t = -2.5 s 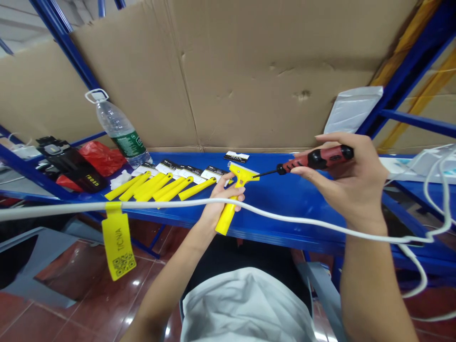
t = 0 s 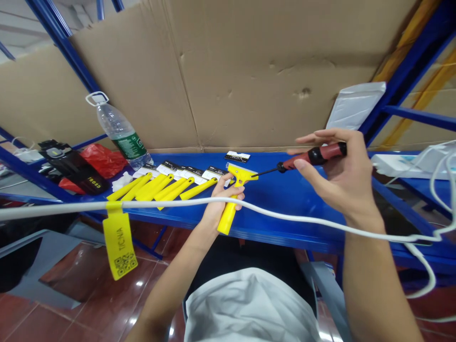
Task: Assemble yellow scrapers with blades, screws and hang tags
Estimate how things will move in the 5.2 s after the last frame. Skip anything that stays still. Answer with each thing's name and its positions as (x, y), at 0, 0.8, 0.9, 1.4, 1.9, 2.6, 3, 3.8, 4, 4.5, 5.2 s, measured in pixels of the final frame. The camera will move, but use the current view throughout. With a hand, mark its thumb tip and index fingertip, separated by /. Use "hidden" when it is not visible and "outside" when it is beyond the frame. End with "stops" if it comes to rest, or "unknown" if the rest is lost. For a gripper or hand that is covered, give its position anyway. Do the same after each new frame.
right hand: (289, 168)/(315, 137) (287, 169)/(309, 138) (287, 168)/(308, 142) (286, 169)/(305, 145) (288, 168)/(307, 143) (288, 174)/(307, 140) (288, 171)/(310, 140) (286, 172)/(305, 141) stops

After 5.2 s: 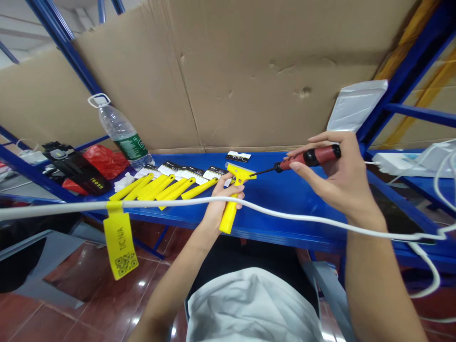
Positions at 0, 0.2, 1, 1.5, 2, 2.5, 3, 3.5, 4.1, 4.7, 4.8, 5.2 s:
red and black screwdriver: (305, 159) (302, 159) (302, 162) (303, 161) (300, 161) (301, 161) (344, 143) (342, 145) (315, 157) (314, 159) (315, 160) (319, 158)
left hand: (246, 187)/(233, 173) (246, 187)/(233, 173) (245, 187)/(234, 173) (246, 186)/(234, 173) (246, 186)/(233, 173) (246, 187)/(233, 173) (246, 185)/(234, 171) (249, 187)/(237, 172) (252, 188)/(239, 173) (253, 189)/(240, 174) stops
right hand: (288, 170)/(308, 143) (289, 172)/(305, 144) (286, 172)/(301, 147) (287, 169)/(306, 146) (285, 173)/(303, 153) (285, 171)/(306, 153) (319, 148)/(362, 134) (315, 150)/(359, 138) (292, 166)/(324, 147) (290, 169)/(322, 148) (289, 168)/(321, 149) (293, 161)/(327, 146)

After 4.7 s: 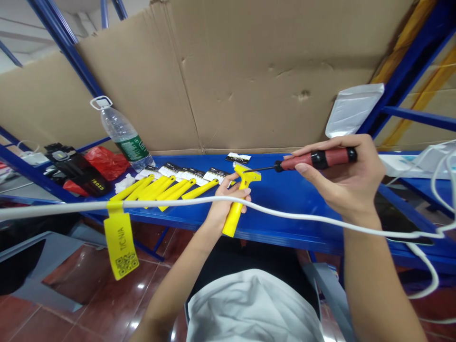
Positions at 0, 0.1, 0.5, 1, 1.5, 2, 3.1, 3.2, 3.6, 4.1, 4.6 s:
red and black screwdriver: (313, 161) (314, 161) (318, 159) (313, 162) (313, 161) (309, 162) (307, 163) (307, 163) (302, 162) (300, 163) (307, 161)
right hand: (290, 170)/(321, 150) (289, 169)/(320, 150) (293, 162)/(326, 147) (288, 167)/(317, 150) (290, 167)/(317, 147) (287, 172)/(314, 146) (284, 173)/(311, 148) (285, 170)/(310, 150) (289, 171)/(305, 152) (287, 174)/(306, 157) (289, 175)/(312, 151)

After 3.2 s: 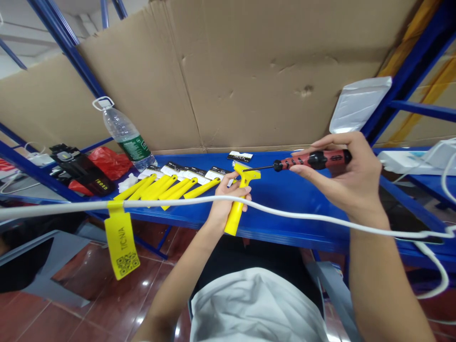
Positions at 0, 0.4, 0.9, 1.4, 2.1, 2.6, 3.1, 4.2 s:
right hand: (287, 168)/(313, 147) (291, 169)/(308, 150) (289, 172)/(308, 155) (291, 173)/(314, 148) (293, 166)/(315, 148) (292, 164)/(311, 149) (290, 169)/(316, 146) (288, 172)/(313, 144)

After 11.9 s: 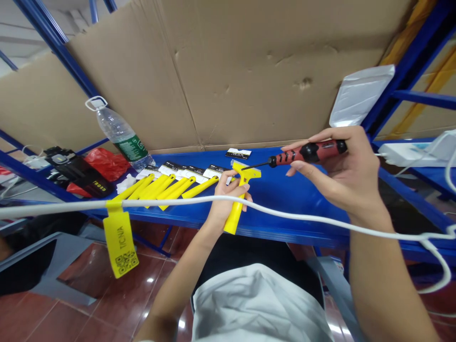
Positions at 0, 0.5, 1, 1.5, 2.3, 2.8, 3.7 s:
right hand: (287, 169)/(310, 145) (286, 170)/(311, 138) (283, 169)/(309, 141) (286, 166)/(305, 136) (285, 169)/(303, 143) (282, 169)/(308, 145) (281, 167)/(303, 144)

